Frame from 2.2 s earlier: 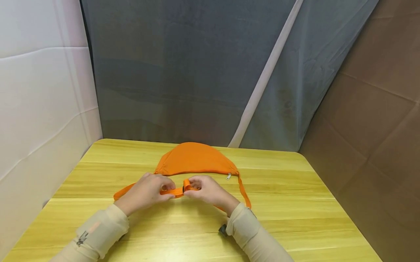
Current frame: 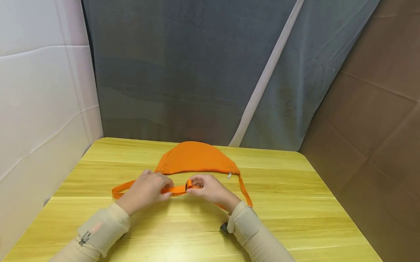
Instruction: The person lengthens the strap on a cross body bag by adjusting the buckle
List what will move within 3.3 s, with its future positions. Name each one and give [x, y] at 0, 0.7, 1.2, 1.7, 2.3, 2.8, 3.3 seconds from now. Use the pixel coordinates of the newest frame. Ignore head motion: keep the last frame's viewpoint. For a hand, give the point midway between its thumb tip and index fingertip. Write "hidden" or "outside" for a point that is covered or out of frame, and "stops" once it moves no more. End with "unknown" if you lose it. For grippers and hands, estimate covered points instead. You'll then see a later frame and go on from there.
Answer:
left hand: [163, 192] [169, 190] [172, 196] [172, 195] [168, 195] [162, 195] [159, 196]
right hand: [178, 185] [177, 186] [174, 188] [173, 189] [173, 190] [173, 192] [175, 193]

